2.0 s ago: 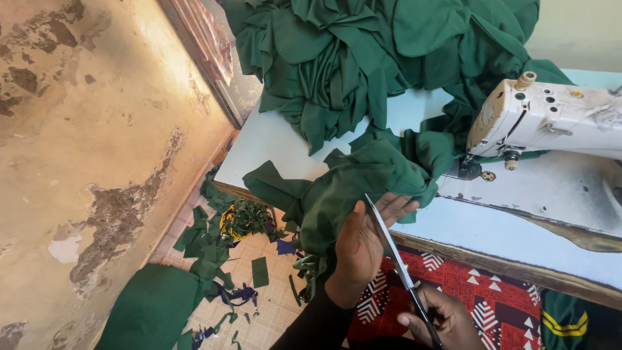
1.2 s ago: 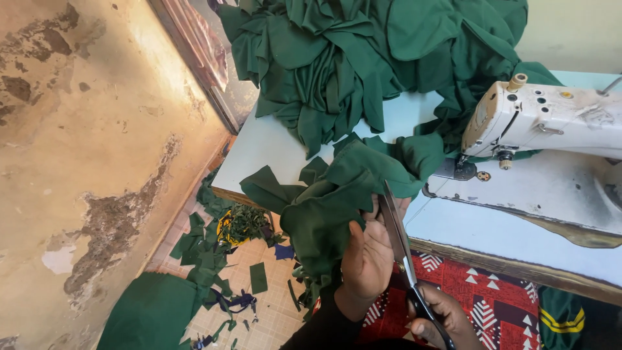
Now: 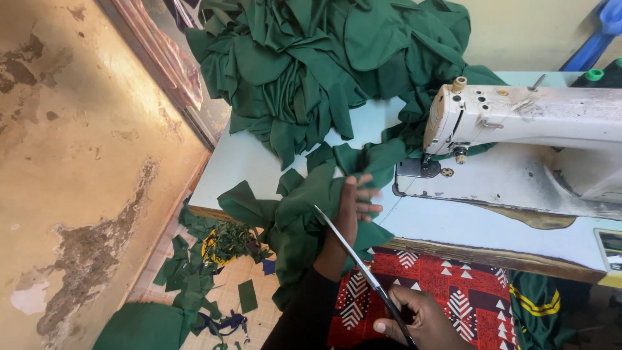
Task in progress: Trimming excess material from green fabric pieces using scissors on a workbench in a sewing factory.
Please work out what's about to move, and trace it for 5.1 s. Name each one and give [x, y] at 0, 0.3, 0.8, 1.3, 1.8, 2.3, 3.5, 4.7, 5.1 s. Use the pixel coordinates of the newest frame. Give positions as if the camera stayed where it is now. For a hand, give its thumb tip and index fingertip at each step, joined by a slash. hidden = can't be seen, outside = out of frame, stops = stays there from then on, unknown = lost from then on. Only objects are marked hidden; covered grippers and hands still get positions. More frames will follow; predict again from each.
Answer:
black-handled scissors: [373, 282] [375, 282] [370, 273] [376, 275] [380, 277] [372, 255] [345, 285] [379, 267] [376, 272]
bunch of green fabric pieces: [311, 209] [292, 183] [290, 191] [321, 201] [329, 197] [301, 186] [294, 214] [319, 193] [330, 193]
left hand: [350, 178]/[369, 179] [297, 161]/[310, 145] [283, 209]/[307, 222] [333, 214]/[361, 232] [336, 219]/[369, 217] [332, 207]/[354, 165] [337, 215]/[333, 213] [308, 196]/[333, 179] [314, 209]/[325, 205]
right hand: [374, 317]/[400, 320] [376, 324]/[407, 321] [380, 321]/[388, 318] [386, 322]/[395, 320] [380, 321]/[399, 317] [380, 304]/[378, 299] [363, 313]/[387, 310] [388, 316]/[393, 310] [386, 317]/[384, 307]

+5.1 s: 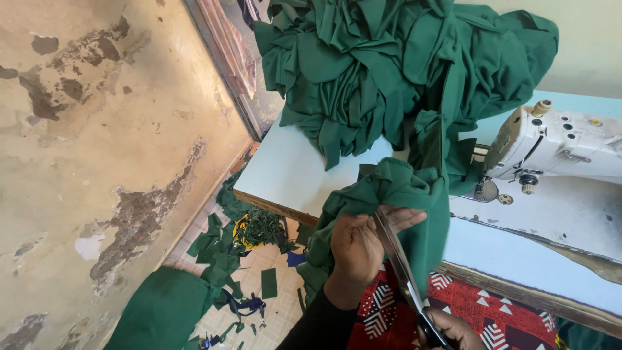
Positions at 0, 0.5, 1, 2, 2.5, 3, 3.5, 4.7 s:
black-handled scissors: [411, 292] [414, 293] [419, 289] [403, 294] [396, 296] [404, 301] [432, 292] [413, 293]
bunch of green fabric pieces: [379, 204] [380, 204] [371, 212] [373, 211] [345, 212] [284, 183] [324, 182] [355, 208]
left hand: [361, 217]/[372, 215] [377, 225]/[404, 226] [391, 210]/[393, 190] [377, 233]/[386, 229] [355, 186]/[381, 185] [265, 211]/[287, 181] [309, 221]/[317, 182] [357, 219]/[403, 193]
right hand: [416, 341]/[414, 330] [410, 331]/[441, 343] [424, 342]/[423, 338] unknown

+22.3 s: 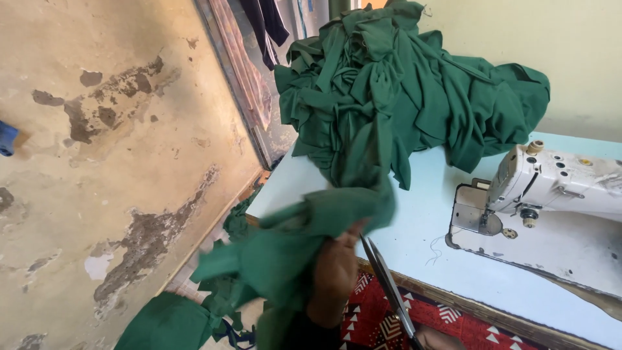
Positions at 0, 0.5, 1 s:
bunch of green fabric pieces: [296, 238] [361, 221] [350, 231]
left hand: [356, 239]/[338, 243] [374, 238]/[400, 220] [368, 265]/[379, 262]

